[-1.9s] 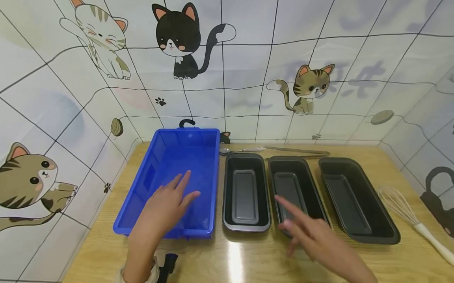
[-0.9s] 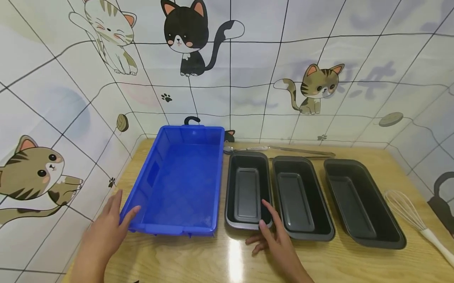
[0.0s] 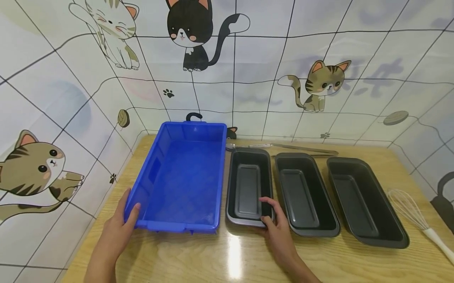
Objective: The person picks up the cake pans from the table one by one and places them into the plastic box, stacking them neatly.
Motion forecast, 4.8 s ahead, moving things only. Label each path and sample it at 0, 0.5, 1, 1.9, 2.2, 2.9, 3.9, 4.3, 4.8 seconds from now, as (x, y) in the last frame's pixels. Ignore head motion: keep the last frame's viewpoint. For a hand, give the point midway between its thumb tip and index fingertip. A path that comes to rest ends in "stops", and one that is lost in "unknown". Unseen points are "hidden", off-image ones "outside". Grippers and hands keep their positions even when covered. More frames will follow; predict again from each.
dark gray loaf cake pan: (250, 187) (248, 188) (250, 174) (200, 161) (191, 160) (180, 165) stops
right hand: (264, 208) (263, 208) (265, 196) (213, 180) (203, 177) (187, 177) (186, 180) (231, 181) (346, 218)

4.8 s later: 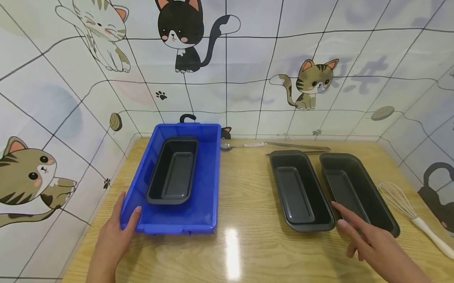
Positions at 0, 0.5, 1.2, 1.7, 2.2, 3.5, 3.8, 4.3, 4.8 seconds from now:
dark gray loaf cake pan: (301, 190) (301, 190) (300, 190) (299, 188) (286, 182) (246, 162) (230, 157) (197, 155) (176, 161)
right hand: (339, 212) (322, 206) (317, 208) (314, 208) (303, 201) (263, 180) (246, 175) (210, 173) (187, 174)

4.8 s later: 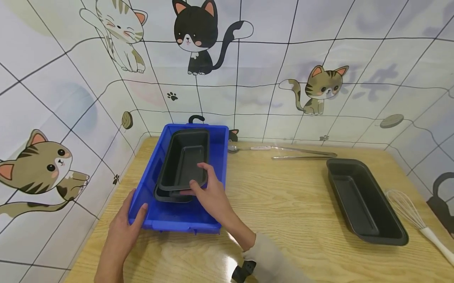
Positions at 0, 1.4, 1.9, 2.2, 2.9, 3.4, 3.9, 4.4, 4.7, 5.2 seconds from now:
dark gray loaf cake pan: (365, 200) (365, 200) (365, 200) (365, 200) (365, 200) (361, 200) (337, 185) (322, 175) (315, 170) (293, 159)
right hand: (196, 173) (197, 182) (286, 178) (372, 188) (383, 209) (379, 215) (354, 204) (341, 194) (334, 189) (311, 176)

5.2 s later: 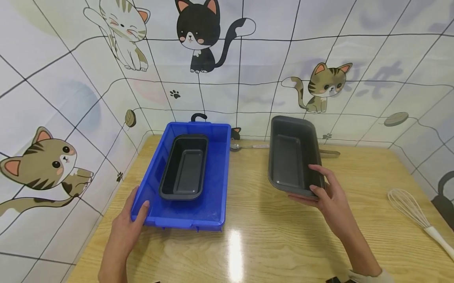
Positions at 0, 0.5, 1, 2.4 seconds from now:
dark gray loaf cake pan: (295, 156) (257, 149) (225, 148) (185, 161)
right hand: (313, 175) (274, 167) (242, 165) (195, 171)

